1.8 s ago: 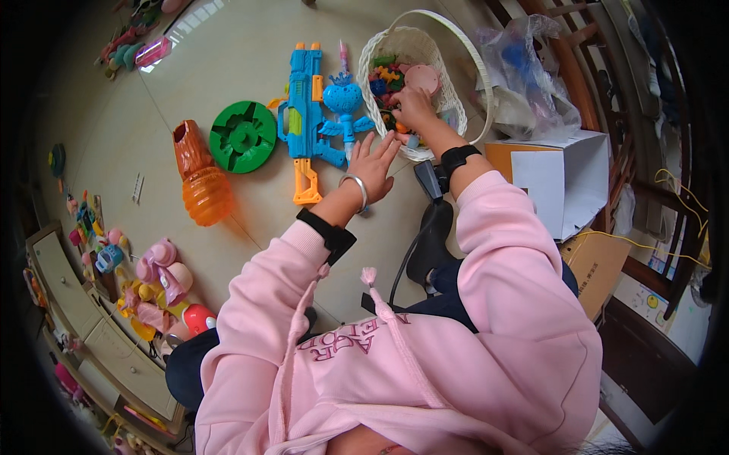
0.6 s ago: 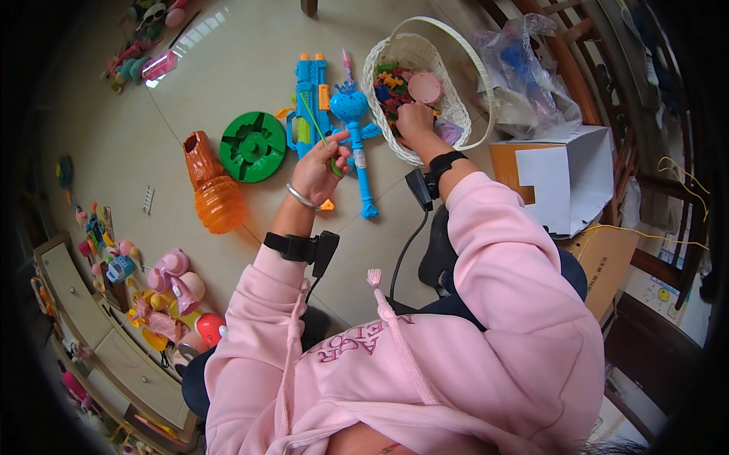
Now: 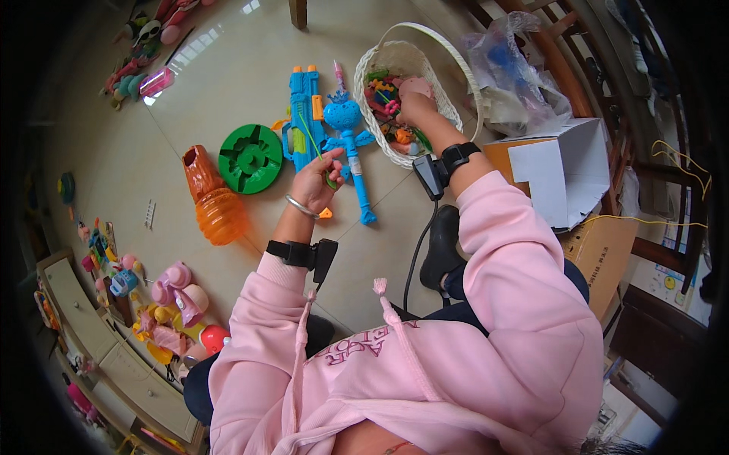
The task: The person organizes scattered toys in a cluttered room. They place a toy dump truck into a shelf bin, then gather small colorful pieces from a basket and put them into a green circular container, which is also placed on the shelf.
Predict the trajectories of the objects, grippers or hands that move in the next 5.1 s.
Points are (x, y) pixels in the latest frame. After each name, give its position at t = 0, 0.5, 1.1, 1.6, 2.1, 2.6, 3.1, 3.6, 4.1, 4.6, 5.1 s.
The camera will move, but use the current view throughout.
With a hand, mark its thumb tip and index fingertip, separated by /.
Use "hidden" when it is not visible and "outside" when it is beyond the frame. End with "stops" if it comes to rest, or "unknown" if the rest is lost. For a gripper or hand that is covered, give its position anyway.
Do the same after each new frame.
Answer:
bunch of green plastic sticks: (318, 152) (336, 144) (311, 150) (304, 149) (324, 151) (300, 148) (291, 152) (299, 145) (305, 148) (304, 133) (339, 114)
left hand: (331, 156)/(342, 150) (345, 151)/(356, 142) (325, 158)/(336, 154) (320, 153)/(330, 147) (337, 160)/(347, 163) (310, 153)/(317, 156) (303, 152)/(312, 149) (313, 151)/(323, 148) (320, 153)/(331, 148) (323, 141)/(335, 144) (358, 127)/(361, 132)
right hand: (403, 114)/(404, 93) (381, 125)/(387, 122) (394, 124)/(397, 121) (411, 106)/(413, 93) (355, 99)/(359, 97) (380, 111)/(381, 111) (420, 88)/(423, 77) (407, 103)/(410, 95) (415, 97)/(420, 95) (392, 43)/(393, 33) (442, 115)/(438, 117)

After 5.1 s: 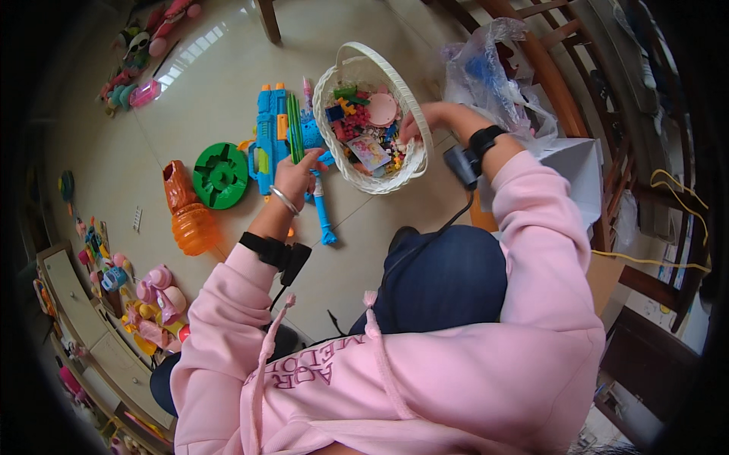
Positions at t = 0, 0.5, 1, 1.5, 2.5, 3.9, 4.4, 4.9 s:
bunch of green plastic sticks: (296, 136) (329, 153) (291, 161) (284, 176) (296, 180) (284, 167) (331, 139) (329, 120)
white wicker basket: (369, 126) (367, 134) (366, 127) (366, 127) (366, 127) (366, 127) (377, 118) (396, 125)
round pink lid: (380, 109) (380, 109) (380, 109) (380, 109) (371, 104) (362, 104) stops
shiny picture card: (369, 152) (362, 119) (352, 87) stops
left hand: (314, 151)/(320, 154) (344, 170)/(331, 161) (312, 165)/(316, 167) (304, 168)/(318, 163) (312, 180)/(325, 167) (311, 173)/(317, 157) (344, 159)/(346, 141) (336, 137)/(337, 129)
right hand: (409, 135)/(405, 136) (388, 141)/(364, 144) (367, 139)/(360, 135) (360, 139)/(357, 134) (389, 123)/(384, 120) (386, 145)/(370, 143) (408, 130)/(400, 127) (409, 133)/(406, 133)

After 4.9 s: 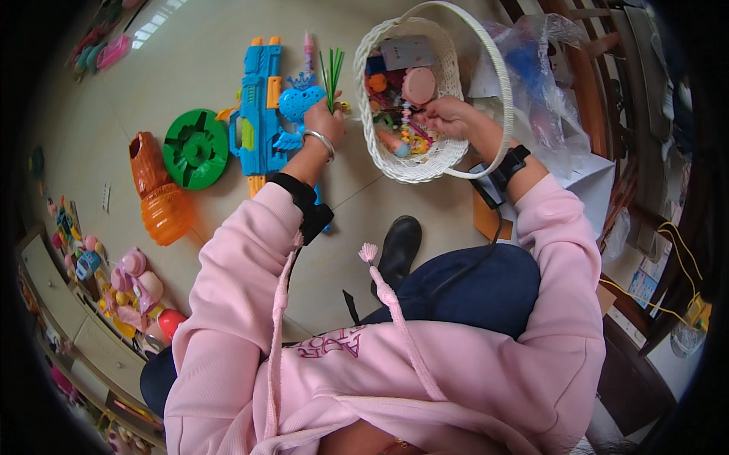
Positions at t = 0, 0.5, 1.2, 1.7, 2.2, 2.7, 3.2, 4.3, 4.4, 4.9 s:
bunch of green plastic sticks: (331, 85) (340, 86) (152, 161) (294, 165) (161, 154) (205, 150) (264, 157) (265, 168) stops
round pink lid: (419, 86) (418, 86) (413, 107) stops
shiny picture card: (407, 52) (407, 52) (407, 52) (406, 52) (405, 52) (425, 120) (415, 120) stops
small yellow toy bee: (345, 108) (287, 119) (203, 143) stops
small yellow toy bee: hidden hidden hidden (321, 149) (205, 143) hidden hidden hidden hidden hidden
left hand: (338, 107)/(340, 97) (348, 109)/(339, 106) (180, 149)/(181, 145) (297, 134)/(326, 128) (184, 146)/(193, 141) (224, 144)/(240, 138) (275, 148)/(293, 143) (274, 163)/(291, 158) stops
right hand: (423, 112)/(419, 110) (403, 116)/(403, 109) (513, 50)/(505, 52) (379, 139)/(362, 109) (413, 63)/(420, 52) (442, 112)/(434, 100) (394, 70)/(393, 51) (412, 65)/(406, 58) (416, 55)/(410, 49) (388, 50)/(388, 48)

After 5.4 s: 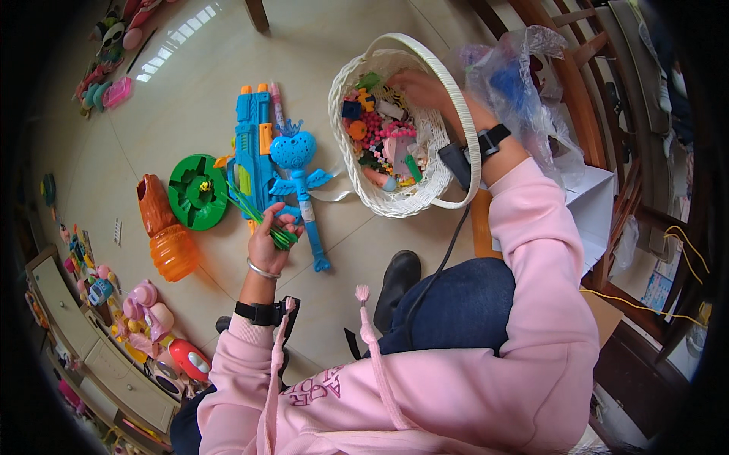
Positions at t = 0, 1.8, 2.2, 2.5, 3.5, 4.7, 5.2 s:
bunch of green plastic sticks: (257, 216) (257, 208) (291, 188) (331, 171) (164, 204) (317, 180) (177, 194)
small yellow toy bee: hidden hidden (394, 95) (369, 172) hidden hidden hidden
small yellow toy bee: hidden hidden hidden hidden hidden (357, 150) (205, 185)
left hand: (267, 211)/(281, 205) (274, 211)/(290, 208) (298, 169)/(322, 150) (343, 153)/(364, 131) (175, 193)/(186, 180) (334, 179)/(347, 172) (198, 189)/(205, 184)
right hand: (396, 86)/(387, 83) (397, 96)/(397, 91) (398, 98)/(394, 96) (376, 171)/(369, 165) (380, 168)/(361, 155) (360, 152)/(355, 151) (412, 172)/(423, 171)

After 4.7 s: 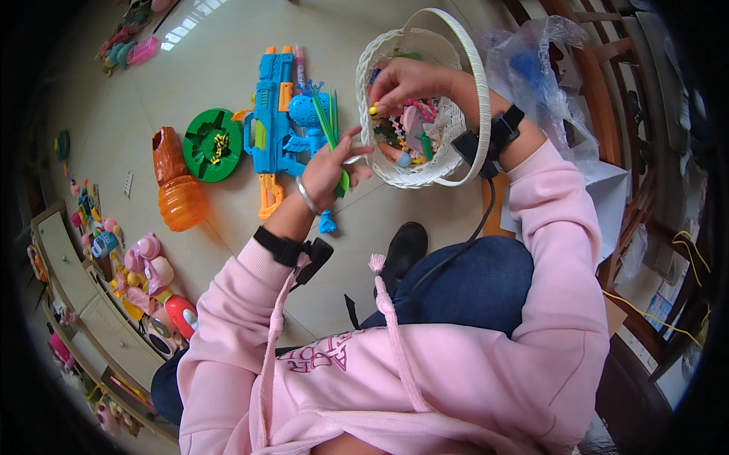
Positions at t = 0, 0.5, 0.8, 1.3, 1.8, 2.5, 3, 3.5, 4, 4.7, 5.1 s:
bunch of green plastic sticks: (331, 136) (192, 145) (182, 143) (319, 121) (305, 122) (277, 138) (278, 147) (276, 148) (280, 152) (326, 132) (185, 150)
small yellow toy bee: (374, 110) (220, 139) hidden hidden hidden hidden hidden hidden hidden hidden hidden
left hand: (348, 135)/(362, 133) (213, 142)/(221, 138) (199, 145)/(207, 142) (332, 138)/(341, 135) (329, 132)/(338, 133) (305, 146)/(313, 149) (301, 152)/(313, 154) (300, 154)/(309, 156) (304, 156)/(314, 159) (336, 119)/(356, 114) (209, 143)/(215, 145)
right hand: (376, 111)/(372, 112) (426, 142)/(437, 143) (430, 134)/(441, 128) (406, 96)/(402, 84) (393, 68)/(394, 66) (416, 79)/(416, 75) (404, 77)/(405, 72) (390, 89)/(393, 88) (378, 92)/(380, 86) (355, 152)/(334, 140) (410, 60)/(403, 62)

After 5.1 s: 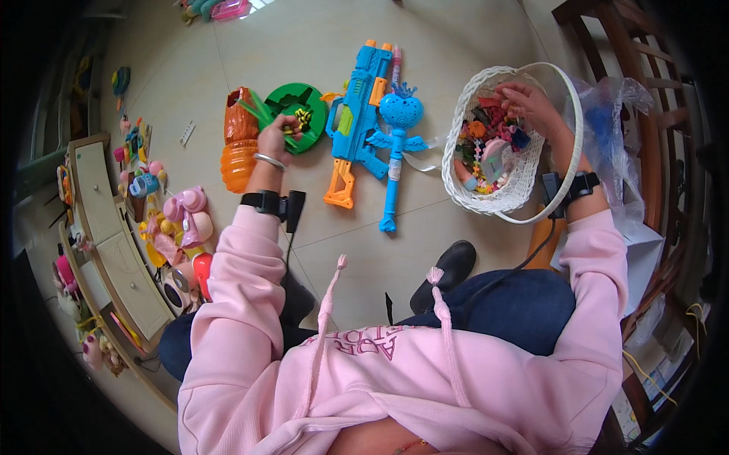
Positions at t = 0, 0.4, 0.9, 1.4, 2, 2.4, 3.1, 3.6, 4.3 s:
bunch of green plastic sticks: (262, 115) (239, 115) (259, 142) (263, 147) (262, 151) (256, 153) (192, 144) (212, 122) (228, 120)
shiny picture card: (498, 165) (498, 165) (498, 165) (498, 165) (498, 165) (500, 108) (506, 95) hidden hidden
left hand: (288, 115)/(293, 119) (260, 110)/(273, 106) (274, 132)/(285, 129) (279, 139)/(291, 135) (276, 141)/(288, 138) (269, 140)/(280, 137) (214, 134)/(220, 135) (235, 129)/(229, 139) (246, 139)/(239, 149)
right hand: (502, 89)/(494, 88) (484, 167)/(471, 161) (507, 170)/(493, 164) (507, 119)/(500, 105) (515, 161)/(512, 145) (513, 105)/(519, 99) (559, 99)/(551, 89) outside (315, 130)/(331, 134)

